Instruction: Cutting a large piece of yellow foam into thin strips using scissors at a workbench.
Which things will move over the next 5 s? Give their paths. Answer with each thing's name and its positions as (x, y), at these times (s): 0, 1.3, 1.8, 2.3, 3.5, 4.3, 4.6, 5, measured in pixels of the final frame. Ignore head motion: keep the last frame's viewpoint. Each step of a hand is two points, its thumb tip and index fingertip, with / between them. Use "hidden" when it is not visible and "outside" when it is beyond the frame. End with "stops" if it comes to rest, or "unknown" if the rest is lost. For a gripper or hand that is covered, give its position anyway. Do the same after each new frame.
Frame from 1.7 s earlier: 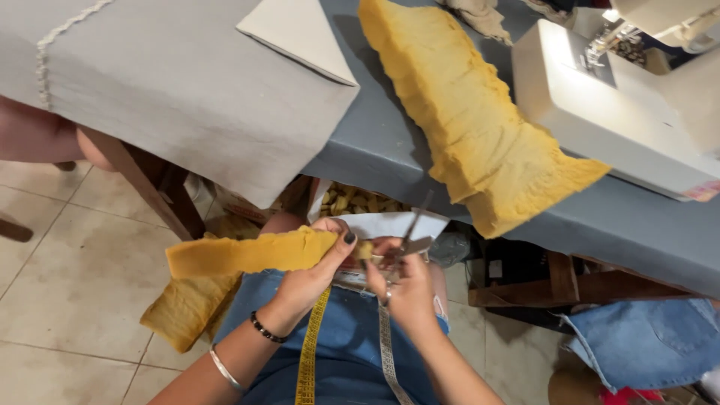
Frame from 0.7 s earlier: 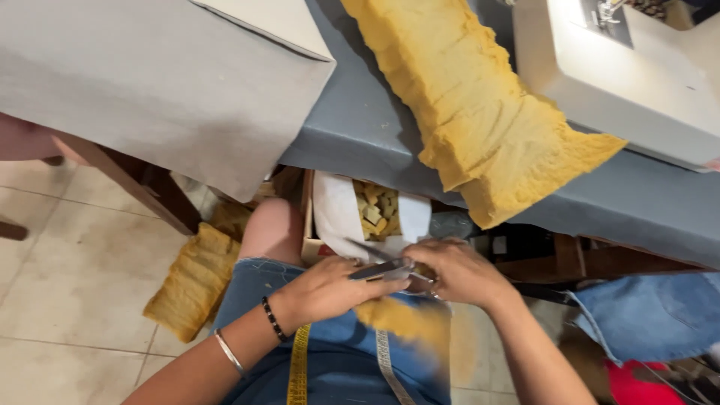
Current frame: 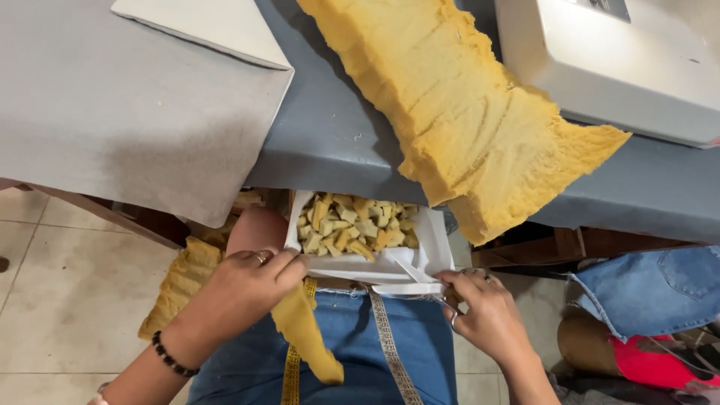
metal scissors: (448, 297) (365, 298) (366, 263) (369, 266) (359, 252) (402, 258) (384, 250) (419, 269)
thin yellow foam strip: (302, 328) (219, 219) (247, 201) (257, 201) (251, 199) (343, 215) (345, 349) (344, 362)
white fabric bag of foam bits: (366, 239) (356, 224) (356, 224) (356, 224) (356, 224) (356, 224) (356, 238) (368, 246)
left hand: (283, 272)/(300, 266) (316, 239)/(312, 229) (321, 226)/(316, 221) (312, 220)/(314, 213) (322, 212)/(325, 206) (328, 251)/(332, 242) (322, 297)/(343, 282) (316, 300)/(347, 297)
right hand: (452, 308)/(437, 276) (361, 357)/(366, 335) (357, 312)/(378, 306) (364, 301)/(376, 306) (351, 290)/(368, 289) (392, 297)/(403, 266) (387, 275)/(380, 246) (423, 293)/(423, 282)

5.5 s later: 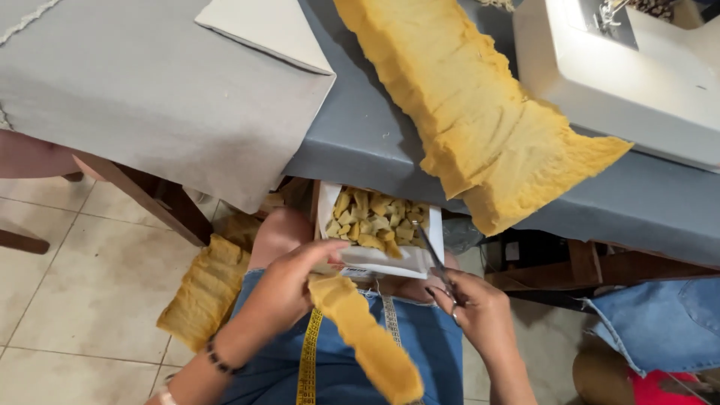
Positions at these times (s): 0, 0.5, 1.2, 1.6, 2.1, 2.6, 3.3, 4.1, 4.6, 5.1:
metal scissors: (438, 266) (414, 320) (391, 259) (389, 255) (383, 257) (377, 257) (378, 259) (379, 260) (383, 264) (382, 257)
thin yellow foam strip: (362, 333) (312, 273) (310, 240) (310, 233) (310, 236) (317, 236) (317, 229) (331, 224) (334, 218) (340, 218)
left hand: (339, 291)/(346, 252) (275, 293)/(296, 277) (276, 250)/(287, 229) (275, 238)/(288, 220) (279, 240)/(292, 221) (290, 239)/(304, 222) (300, 231)/(308, 213) (319, 222)/(328, 206) (321, 215)/(330, 202) (321, 217)/(329, 207)
right hand: (432, 295)/(437, 279) (413, 370)/(406, 356) (379, 288)/(387, 297) (392, 297)/(397, 308) (372, 299)/(386, 305) (365, 293)/(374, 301) (364, 288)/(369, 295) (373, 302)/(381, 307) (376, 308)/(385, 310) (366, 291)/(379, 298)

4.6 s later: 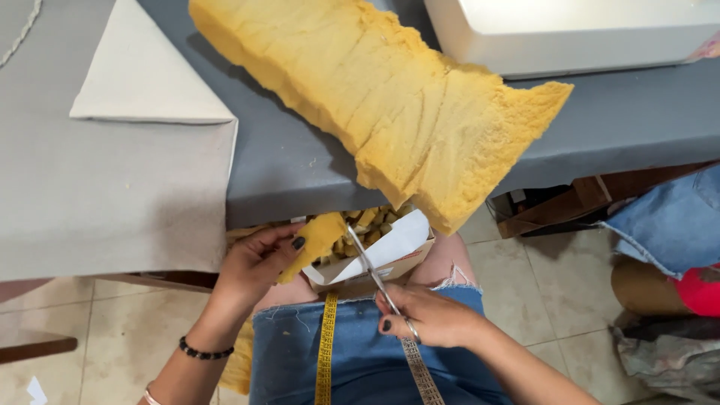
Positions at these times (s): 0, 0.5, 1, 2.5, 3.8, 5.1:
metal scissors: (375, 273) (373, 265) (371, 267) (375, 272) (369, 279) (411, 299)
thin yellow foam strip: (312, 243) (317, 242) (319, 245) (317, 234) (321, 234) (341, 229)
left hand: (296, 246)/(303, 228) (297, 248)/(302, 235) (294, 238)/(308, 231) (299, 239)/(307, 223) (309, 242)/(305, 224) (341, 234)/(336, 223)
right hand: (379, 321)/(391, 317) (367, 304)/(383, 306) (375, 314)/(391, 305) (373, 311)/(387, 312) (369, 320)/(385, 319) (419, 350)/(427, 344)

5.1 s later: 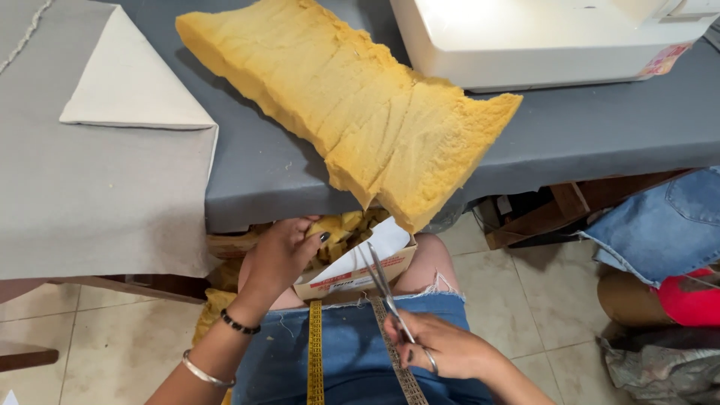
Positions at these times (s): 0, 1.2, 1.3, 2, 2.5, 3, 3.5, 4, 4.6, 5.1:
metal scissors: (387, 297) (403, 290) (415, 289) (489, 302) (496, 296) (535, 248) (499, 257) (511, 273) (365, 337) outside
large yellow foam slab: (347, 104) (347, 104) (347, 104) (358, 97) (385, 143) (419, 160) (361, 189) (350, 156) (143, 199) outside
left hand: (321, 234)/(318, 225) (342, 232)/(348, 217) (339, 243)/(365, 216) (432, 199)/(419, 191) (395, 290)/(398, 289) outside/(386, 383) (330, 306)/(316, 311) (360, 297)/(326, 238) (204, 368)/(171, 313) outside
right hand: (394, 346)/(402, 341) (403, 333)/(408, 329) (410, 331)/(420, 331) (468, 348)/(457, 338) (476, 336)/(461, 316) (509, 259)/(464, 224) (438, 287)/(449, 242) (464, 325)/(463, 276) outside/(361, 326) outside/(194, 396)

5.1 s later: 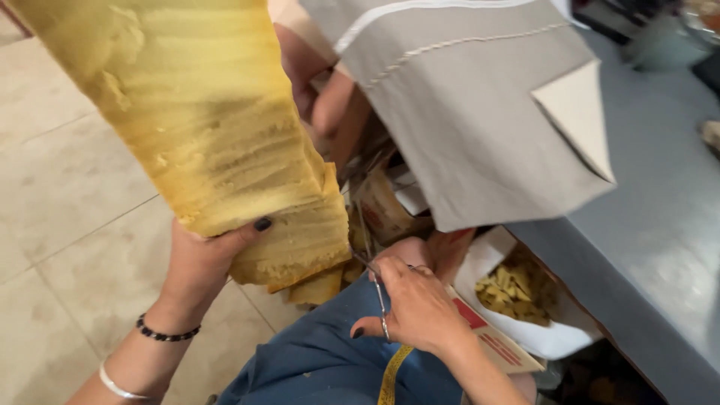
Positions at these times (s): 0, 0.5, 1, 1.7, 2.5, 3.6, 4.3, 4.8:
metal scissors: (376, 281) (328, 250) (321, 245) (335, 246) (345, 248) (411, 295) (378, 263) (371, 253)
large yellow foam slab: (208, 113) (201, 131) (204, 138) (207, 139) (225, 151) (288, 248) (218, 119) (230, 128)
left hand: (268, 224)/(248, 181) (248, 206)/(239, 180) (256, 215)/(242, 187) (262, 223)/(259, 192) (265, 215)/(236, 180) (250, 240)/(251, 222) (280, 199)/(268, 166) (299, 223)/(291, 193)
right hand: (349, 332)/(380, 280) (311, 297)/(340, 266) (313, 274)/(331, 267) (324, 274)/(345, 271) (348, 262)/(359, 261) (416, 316)/(451, 295) (358, 320)/(387, 278) (349, 305)/(387, 265)

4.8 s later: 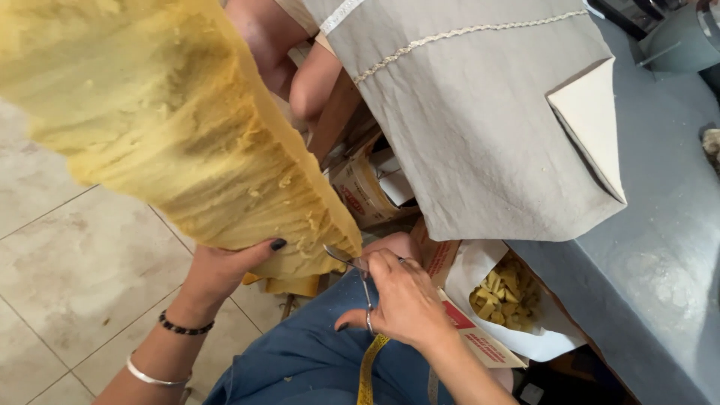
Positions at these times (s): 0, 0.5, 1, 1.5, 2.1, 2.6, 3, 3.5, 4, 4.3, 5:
metal scissors: (359, 267) (353, 274) (355, 277) (356, 280) (348, 271) (359, 276) (355, 271) (359, 252) (374, 263) (376, 260) (374, 249)
large yellow foam slab: (186, 129) (183, 132) (191, 135) (232, 157) (228, 152) (281, 174) (259, 166) (257, 163) (253, 151) (283, 171) (292, 183)
left hand: (277, 241)/(267, 203) (263, 236)/(250, 189) (263, 241)/(255, 190) (290, 263)/(294, 230) (283, 253)/(281, 208) (300, 278)/(304, 245) (297, 272)/(302, 241) (253, 216)/(257, 167) (264, 218)/(261, 170) (286, 229)/(284, 192) (293, 243)/(302, 204)
right hand: (336, 328)/(377, 279) (336, 320)/(373, 299) (341, 327)/(380, 309) (342, 348)/(369, 283) (339, 321)/(377, 310) (344, 349)/(354, 262) (334, 336)/(355, 265) (348, 326)/(374, 291) (365, 346)/(407, 306) (357, 332)/(397, 285) (347, 311)/(390, 281)

